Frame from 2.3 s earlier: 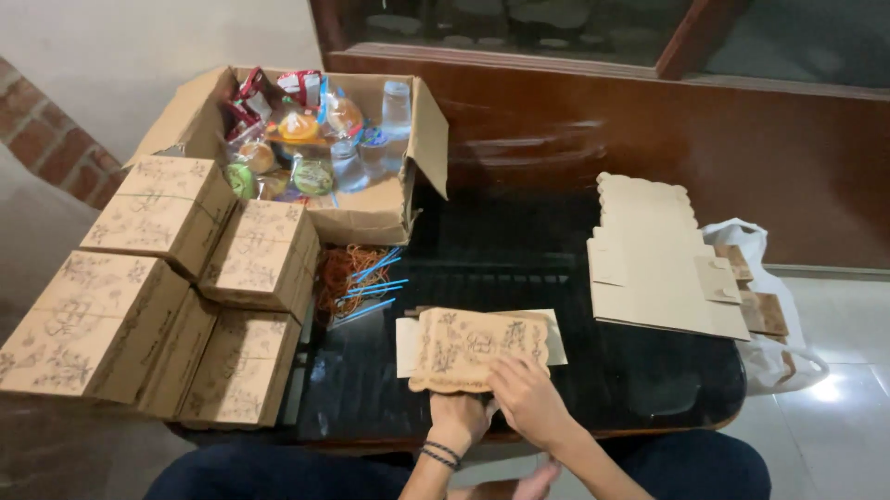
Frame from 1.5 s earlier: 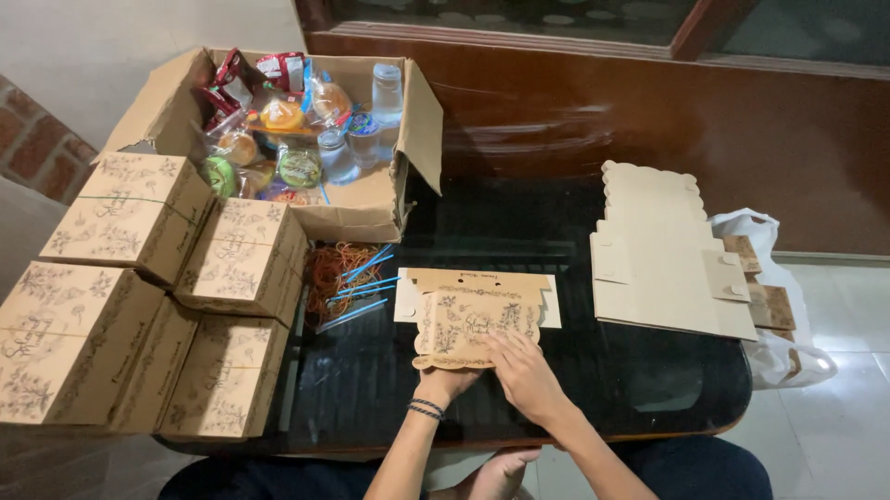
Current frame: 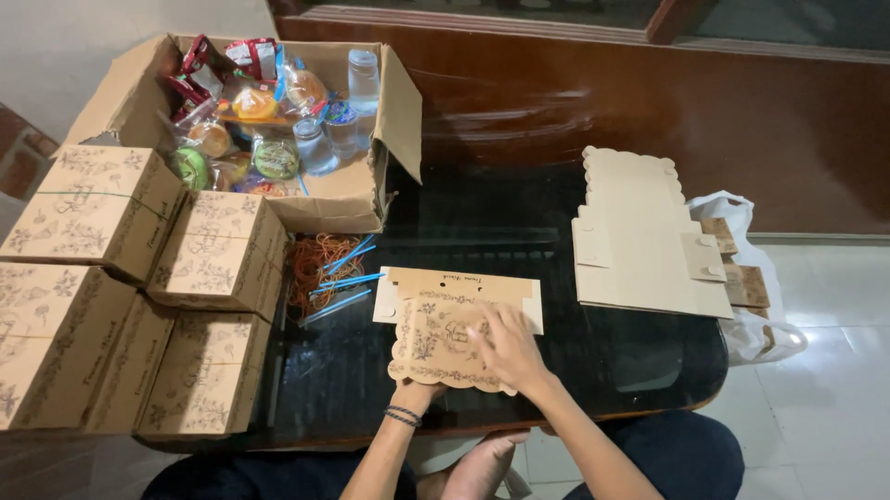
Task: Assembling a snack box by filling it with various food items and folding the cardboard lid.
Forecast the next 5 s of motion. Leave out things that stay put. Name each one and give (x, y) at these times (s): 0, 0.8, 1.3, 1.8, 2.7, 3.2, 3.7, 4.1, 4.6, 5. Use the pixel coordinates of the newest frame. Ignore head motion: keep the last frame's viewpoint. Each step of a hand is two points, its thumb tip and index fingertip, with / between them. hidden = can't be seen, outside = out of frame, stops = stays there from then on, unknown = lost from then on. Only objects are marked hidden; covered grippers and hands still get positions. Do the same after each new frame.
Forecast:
printed foldable cardboard snack box: (456, 326) (459, 329) (458, 330) (460, 309) (458, 305) (457, 305) (451, 304) (451, 304) (454, 305) (455, 311)
left hand: (469, 346)/(456, 313) (454, 366)/(434, 319) (451, 364)/(441, 323) (452, 381)/(426, 346) (484, 475)/(487, 472) (502, 485)/(503, 455) (502, 487)/(496, 460) (498, 481)/(480, 464) (449, 475)/(422, 486) (437, 368)/(438, 357)
right hand: (468, 332)/(476, 308) (410, 331)/(422, 293) (429, 430)/(428, 340) (503, 300)/(479, 286) (463, 324)/(457, 298) (441, 293)/(447, 280) (419, 294)/(461, 252) (417, 296)/(455, 254) (422, 299)/(440, 268) (468, 330)/(488, 284)

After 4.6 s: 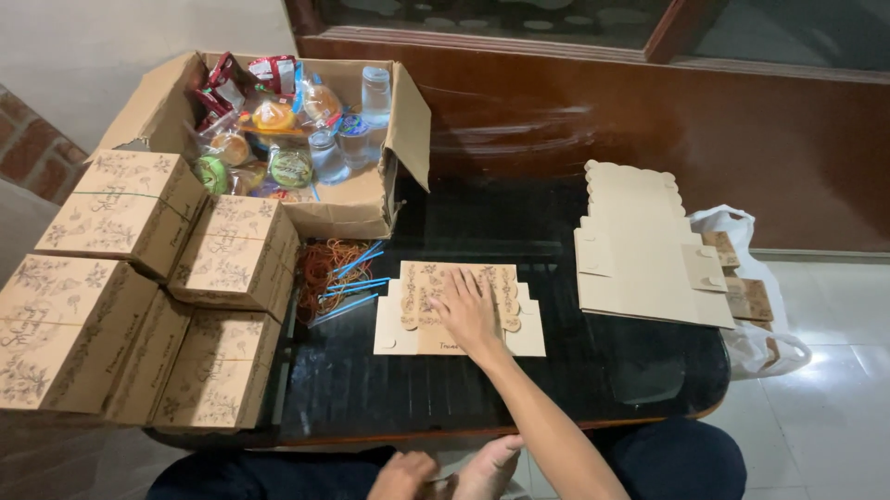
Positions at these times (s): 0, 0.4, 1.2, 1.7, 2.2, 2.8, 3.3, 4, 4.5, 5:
left hand: (452, 475)/(425, 485) (441, 366)/(443, 355) (465, 311)/(448, 295) (465, 309)/(448, 301) (465, 306)/(446, 292) (463, 304)/(445, 311) (470, 338)/(458, 344) (421, 343)/(403, 314) (508, 352)/(493, 344) (506, 350)/(499, 350)
right hand: (428, 300)/(445, 270) (472, 330)/(492, 286) (483, 358)/(506, 321) (481, 358)/(506, 324) (481, 357)/(506, 322) (485, 354)/(507, 327) (495, 363)/(506, 354) (501, 348)/(500, 341) (510, 337)/(501, 345) (509, 337)/(506, 337)

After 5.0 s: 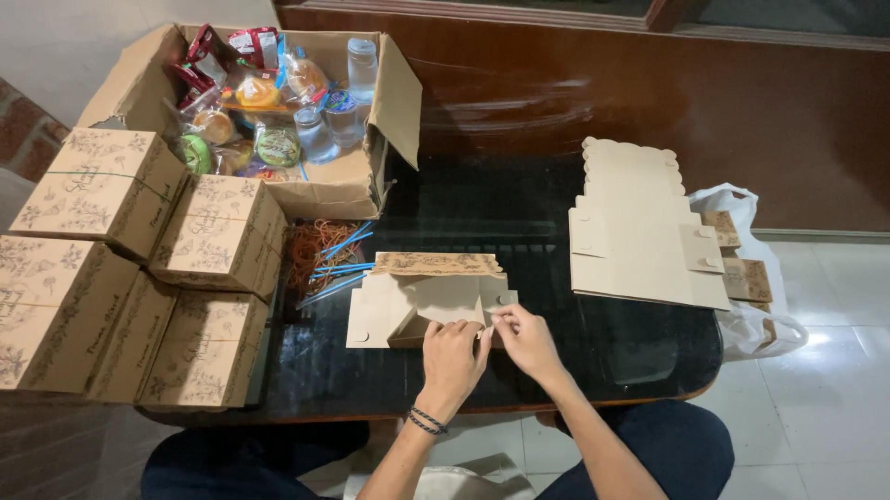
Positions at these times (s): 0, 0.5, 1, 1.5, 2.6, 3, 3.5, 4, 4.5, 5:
right hand: (494, 318)/(492, 318) (520, 322)/(533, 319) (503, 328)/(507, 326) (506, 328)/(528, 306) (495, 330)/(490, 339) (496, 330)/(488, 337) (495, 331)/(494, 344) (496, 328)/(491, 343) stops

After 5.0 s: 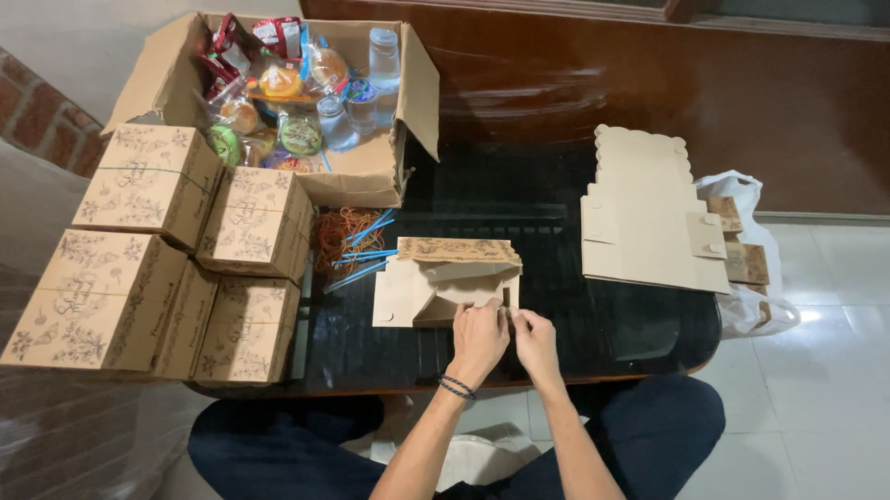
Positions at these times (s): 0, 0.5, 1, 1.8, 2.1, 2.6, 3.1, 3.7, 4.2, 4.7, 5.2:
printed foldable cardboard snack box: (449, 283) (448, 283) (447, 279) (447, 278) (454, 287) (457, 290) (474, 298) (492, 305) stops
left hand: (501, 312)/(501, 313) (500, 318)/(501, 311) (489, 314)/(495, 308) (489, 320)/(494, 300) (423, 351)/(415, 330) (402, 336)/(371, 313) (417, 332)/(388, 314) (418, 330)/(400, 317) (419, 337)/(415, 325) (417, 332)/(419, 326) (429, 339)/(432, 352)
right hand: (516, 317)/(506, 321) (514, 315)/(502, 313) (506, 309)/(508, 307) (509, 311)/(505, 324) (515, 313)/(521, 330) (425, 366)/(428, 320) (450, 350)/(461, 341) (472, 359)/(475, 345) (458, 352)/(465, 342) (482, 346)/(482, 337) (472, 332)/(456, 325)

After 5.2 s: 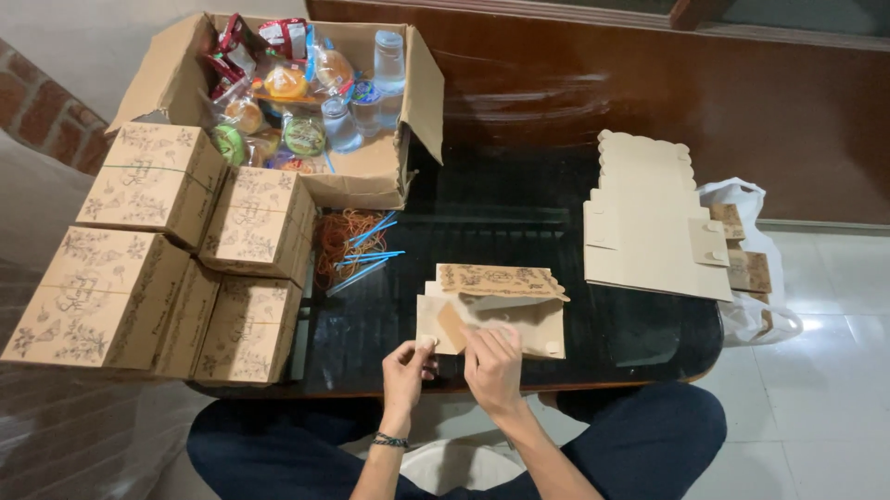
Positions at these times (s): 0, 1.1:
right hand: (474, 336)/(459, 328) (446, 356)/(445, 326)

